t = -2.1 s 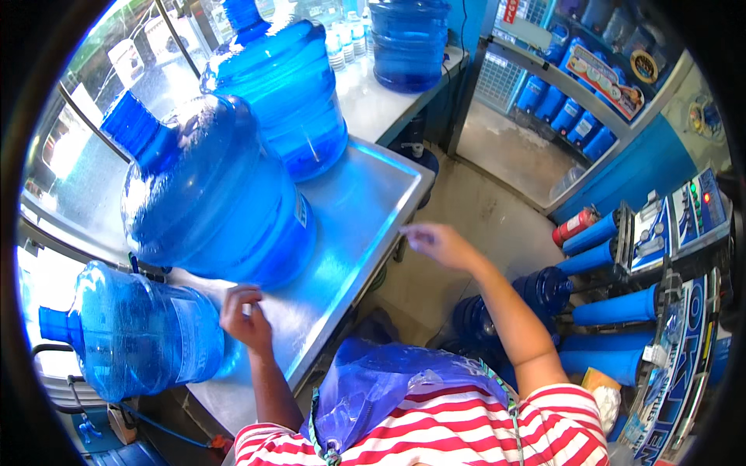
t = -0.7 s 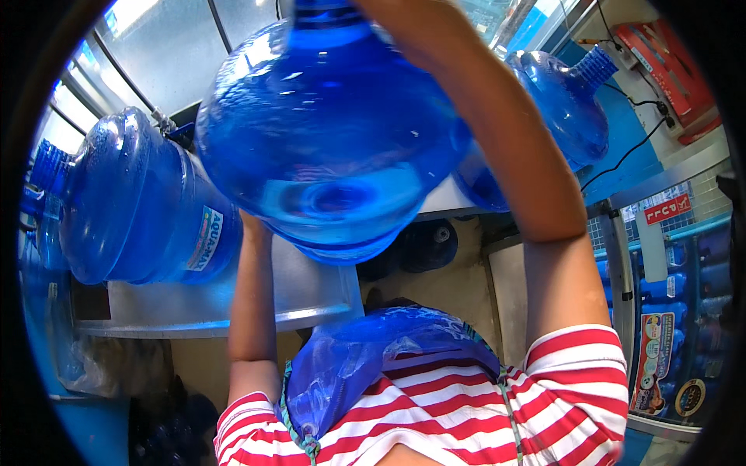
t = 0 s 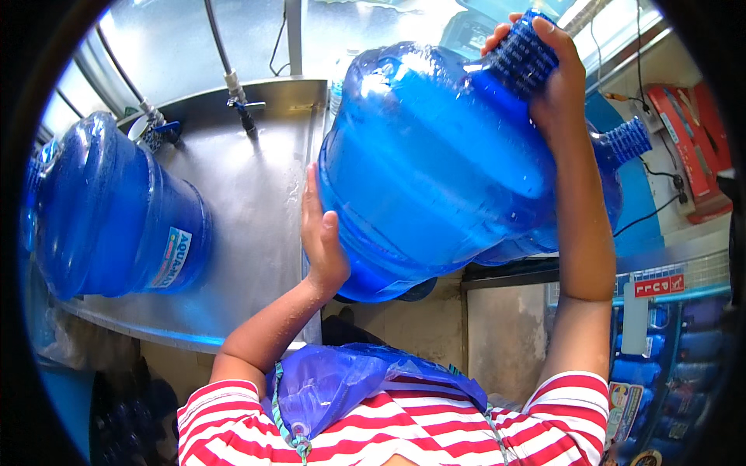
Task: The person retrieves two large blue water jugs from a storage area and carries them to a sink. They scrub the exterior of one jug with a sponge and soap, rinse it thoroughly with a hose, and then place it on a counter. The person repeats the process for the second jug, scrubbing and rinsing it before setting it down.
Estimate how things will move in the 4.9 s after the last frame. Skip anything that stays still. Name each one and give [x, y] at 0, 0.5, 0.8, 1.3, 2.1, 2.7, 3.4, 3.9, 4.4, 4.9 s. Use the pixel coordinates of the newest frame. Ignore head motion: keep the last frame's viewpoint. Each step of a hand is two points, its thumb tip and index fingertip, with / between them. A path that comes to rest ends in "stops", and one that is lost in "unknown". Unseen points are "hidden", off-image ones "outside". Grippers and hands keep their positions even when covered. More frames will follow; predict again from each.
large blue filled water jug: [437, 169] [427, 124] [415, 125] [383, 228] stops
large blue filled water jug with label: [119, 216] [119, 216] [119, 216] [115, 206] [202, 169] [261, 172] [249, 151] stops
left hand: [330, 214]/[315, 168] [361, 180]/[333, 143] [332, 195]/[330, 162] [131, 280]/[125, 270] [184, 228]/[197, 203] [223, 213]/[205, 201] [285, 387]/[295, 366] [360, 381]/[355, 364] [438, 392]/[430, 379] [419, 393]/[409, 382]
right hand: [543, 28]/[513, 22] [494, 3]/outside [489, 10]/[502, 3] unknown

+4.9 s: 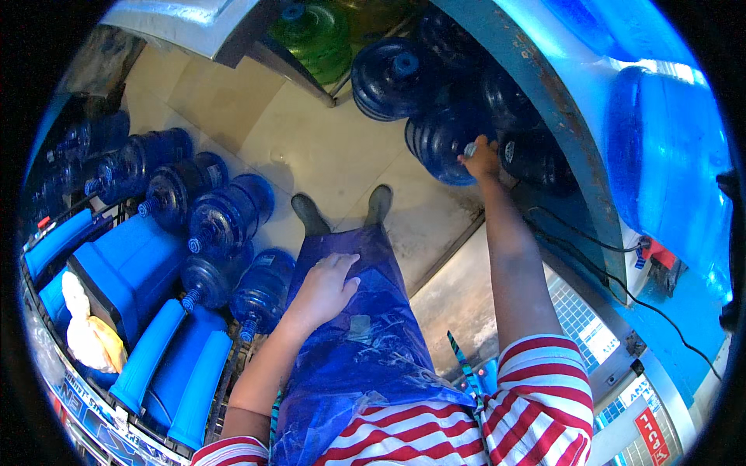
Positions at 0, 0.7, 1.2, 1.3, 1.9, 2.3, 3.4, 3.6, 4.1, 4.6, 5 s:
empty dark blue water jug: [449, 142] [362, 218] [186, 218] [165, 222] [71, 174] hidden hidden hidden hidden hidden hidden
white printed plastic cap seal: [471, 149] [465, 287] [148, 298] [107, 313] hidden hidden hidden hidden hidden hidden hidden
left hand: [355, 280]/[355, 255] [256, 243]/[246, 227] [206, 268]/[176, 228] [199, 259]/[160, 218] [77, 169]/[49, 149] unknown
right hand: [461, 162]/[477, 139] [471, 269]/[464, 249] [212, 251]/[215, 211] [173, 261]/[160, 222] [48, 181]/[48, 160] unknown

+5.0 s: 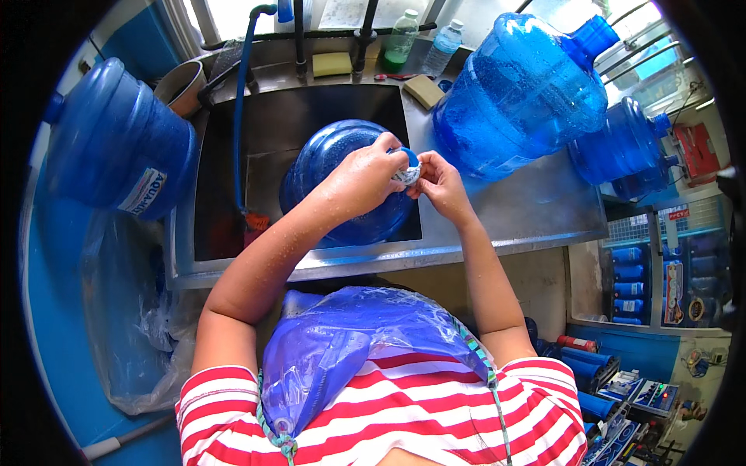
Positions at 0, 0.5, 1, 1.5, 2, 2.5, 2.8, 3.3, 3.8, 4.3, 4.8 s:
empty dark blue water jug: [347, 184] [340, 184] [340, 184] [340, 184] [340, 184] [334, 173] [319, 153] [303, 154] [304, 150] [237, 179] [237, 179]
white printed plastic cap seal: [408, 174] [380, 186] [250, 227] [156, 263] hidden hidden hidden hidden hidden hidden hidden
blue jug cap: [407, 158] [399, 165] [399, 165] [399, 165] [399, 165] [394, 139] [328, 93] [319, 98] [311, 103] [304, 107] [288, 124]
left hand: [395, 184]/[403, 166] [370, 181]/[372, 170] [233, 232]/[232, 216] [152, 256]/[146, 273] [212, 192]/[211, 176] [403, 158]/[386, 121] [341, 105]/[321, 87] [296, 103]/[297, 96] [303, 91]/[304, 87] [303, 103]/[299, 100] [293, 117]/[292, 125]
right hand: [413, 182]/[407, 164] [394, 195]/[399, 189] [255, 226]/[254, 205] [293, 217]/[289, 206] [422, 111]/[422, 108] outside outside [280, 85]/[289, 88] [289, 78]/[296, 73] [306, 82]/[301, 93] [311, 94]/[310, 107]

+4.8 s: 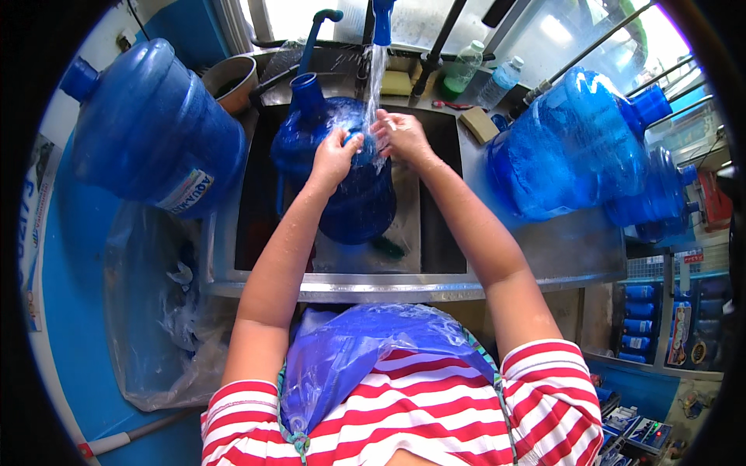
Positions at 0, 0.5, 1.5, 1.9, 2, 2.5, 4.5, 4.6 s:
blue jug cap: [356, 142] [345, 172] [370, 135] [367, 129] [365, 123] [364, 127] [370, 140] [369, 140]
red toothbrush: [451, 105] [451, 106] [380, 122] [373, 121] [362, 138] [378, 141] [375, 161] [373, 165]
left hand: [361, 135]/[357, 143] [359, 167]/[345, 166] [354, 118]/[379, 108] [350, 112]/[378, 101] [345, 111]/[373, 100] [346, 112]/[375, 103] [358, 122]/[371, 126] [357, 121]/[371, 125]
right hand: [379, 114]/[376, 126] [463, 107]/[463, 106] [391, 163]/[382, 132] [390, 163]/[379, 135] [389, 167]/[378, 138] [396, 167]/[388, 140] [402, 186]/[391, 163] [398, 186]/[388, 165]

